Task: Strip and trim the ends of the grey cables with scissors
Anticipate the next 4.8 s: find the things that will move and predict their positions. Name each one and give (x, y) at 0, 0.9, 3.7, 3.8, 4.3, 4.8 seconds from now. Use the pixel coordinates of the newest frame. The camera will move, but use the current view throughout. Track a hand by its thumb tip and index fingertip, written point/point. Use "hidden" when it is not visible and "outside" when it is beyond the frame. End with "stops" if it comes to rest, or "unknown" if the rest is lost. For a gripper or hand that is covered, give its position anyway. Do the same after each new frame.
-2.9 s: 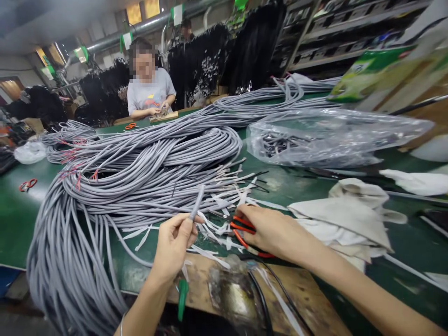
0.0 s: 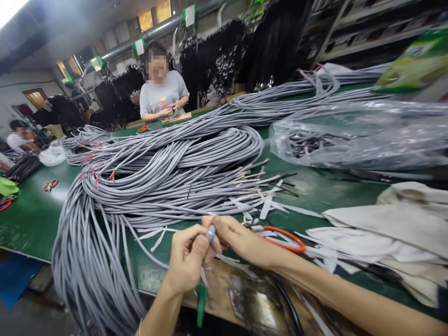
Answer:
grey cable: (210, 234) (221, 241) (214, 224) (221, 218) (212, 225) (221, 232)
left hand: (206, 230)/(215, 252) (227, 252)/(221, 270) (225, 223)/(220, 206) (233, 223)/(225, 208) (227, 230)/(222, 220) (229, 231)/(233, 236)
right hand: (213, 214)/(217, 241) (215, 220)/(204, 240) (266, 223)/(263, 233) (248, 219)/(246, 229) (282, 195)/(258, 202) (229, 210)/(230, 219)

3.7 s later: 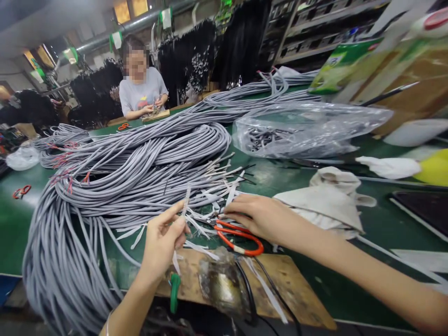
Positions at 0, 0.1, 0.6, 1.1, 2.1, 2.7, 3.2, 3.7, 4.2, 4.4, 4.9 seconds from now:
grey cable: (182, 217) (189, 211) (182, 218) (187, 224) (193, 230) (189, 229) (175, 233) (177, 238) (174, 234) (177, 236) (181, 239)
thin black pick tool: hidden hidden hidden hidden (229, 208) (220, 220) (214, 229) (214, 234) (217, 234) (219, 234) (216, 238)
left hand: (189, 215)/(188, 200) (197, 215)/(193, 201) (194, 221)/(192, 212) (192, 222)/(200, 226) (196, 232)/(201, 235) (191, 230)/(197, 220) (181, 227)/(187, 215) (185, 229)/(192, 220) (180, 226)/(185, 218) (183, 228)/(188, 220) (188, 231)/(195, 225)
right hand: (229, 210)/(227, 220) (215, 209)/(214, 217) (240, 185)/(223, 193) (192, 204)/(197, 211) (198, 202)/(205, 221) (188, 209)/(196, 219) (195, 218)/(194, 229) (191, 223)/(193, 239) (214, 226)/(211, 230) (196, 221)/(199, 233) (195, 224)/(198, 236)

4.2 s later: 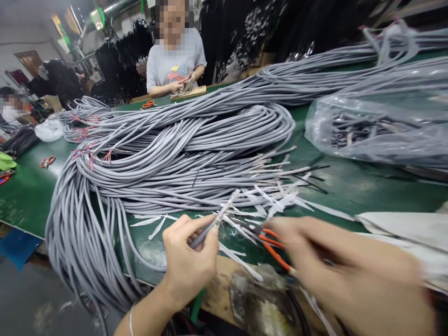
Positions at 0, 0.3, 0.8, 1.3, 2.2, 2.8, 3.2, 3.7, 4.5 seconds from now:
grey cable: (202, 235) (207, 239) (211, 244) (196, 229) (214, 241) (221, 242) (227, 240) (196, 222) (203, 236)
left hand: (212, 227)/(219, 218) (216, 232)/(225, 223) (224, 238)/(234, 231) (203, 220)/(211, 215) (221, 236)/(232, 231) (215, 240)/(234, 228) (225, 234)/(236, 229) (204, 218)/(208, 204) (215, 227)/(221, 219)
right hand: (264, 239)/(255, 242) (241, 229)/(238, 242) (243, 235)/(239, 247) unknown

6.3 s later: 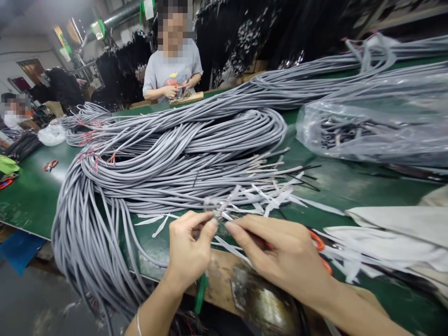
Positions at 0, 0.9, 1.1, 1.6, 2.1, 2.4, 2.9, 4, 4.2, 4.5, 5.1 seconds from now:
grey cable: (209, 221) (209, 226) (213, 225) (206, 221) (210, 221) (210, 223) (186, 206) (208, 224) (205, 220) (200, 213) (195, 223)
left hand: (215, 219)/(224, 216) (217, 222)/(226, 217) (215, 223)/(225, 216) (209, 217)/(224, 224) (211, 219)/(227, 226) (211, 219)/(223, 232) (195, 206)/(203, 219) (210, 213)/(213, 229) unknown
right hand: (230, 221)/(232, 237) (232, 217)/(232, 225) (232, 214)/(235, 225) (234, 222)/(234, 231) (236, 213)/(238, 217) (234, 216)/(232, 220) (217, 276)/(213, 283) (229, 228)/(226, 240) (226, 277)/(221, 291) (208, 226)/(217, 213) (220, 219)/(221, 225)

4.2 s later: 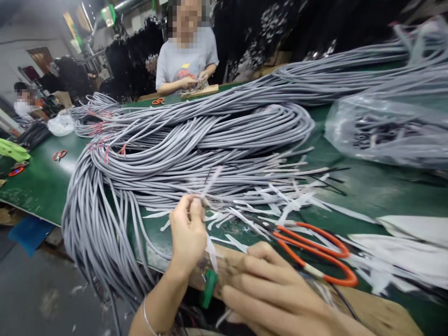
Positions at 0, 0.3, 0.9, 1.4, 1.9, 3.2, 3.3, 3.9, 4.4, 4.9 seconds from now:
grey cable: (218, 217) (213, 210) (207, 219) (213, 223) (218, 219) (226, 233) (222, 231) (236, 233) (236, 232) (238, 247)
thin black pick tool: hidden hidden (286, 239) (302, 227) hidden (296, 231) (290, 247) hidden hidden (320, 197)
right hand: (242, 277)/(235, 290) (222, 223)/(231, 211) (238, 217)/(237, 224) (251, 202)/(250, 211) (257, 216)/(251, 222) (255, 214)/(258, 233) (256, 222)/(257, 237) (259, 237)/(249, 244) (261, 200)/(264, 215) (269, 186)/(276, 209)

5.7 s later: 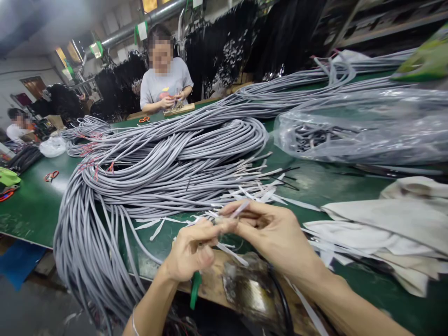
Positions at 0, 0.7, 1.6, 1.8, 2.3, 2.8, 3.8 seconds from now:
grey cable: (221, 224) (217, 238) (218, 216) (215, 219) (218, 214) (199, 218) (211, 231)
thin black pick tool: hidden hidden (341, 197) (281, 217) (286, 220) (315, 216) (277, 216)
left hand: (212, 251)/(238, 227) (207, 225)/(231, 219) (217, 216)/(227, 224) (212, 219)/(223, 235) (226, 206)/(214, 212) (223, 207)/(215, 224) (200, 205)/(220, 215)
right hand: (213, 222)/(220, 218) (212, 226)/(206, 216) (268, 187)/(280, 176) (229, 222)/(219, 187) (230, 215)/(234, 195) (245, 200)/(249, 200) (220, 216)/(225, 204)

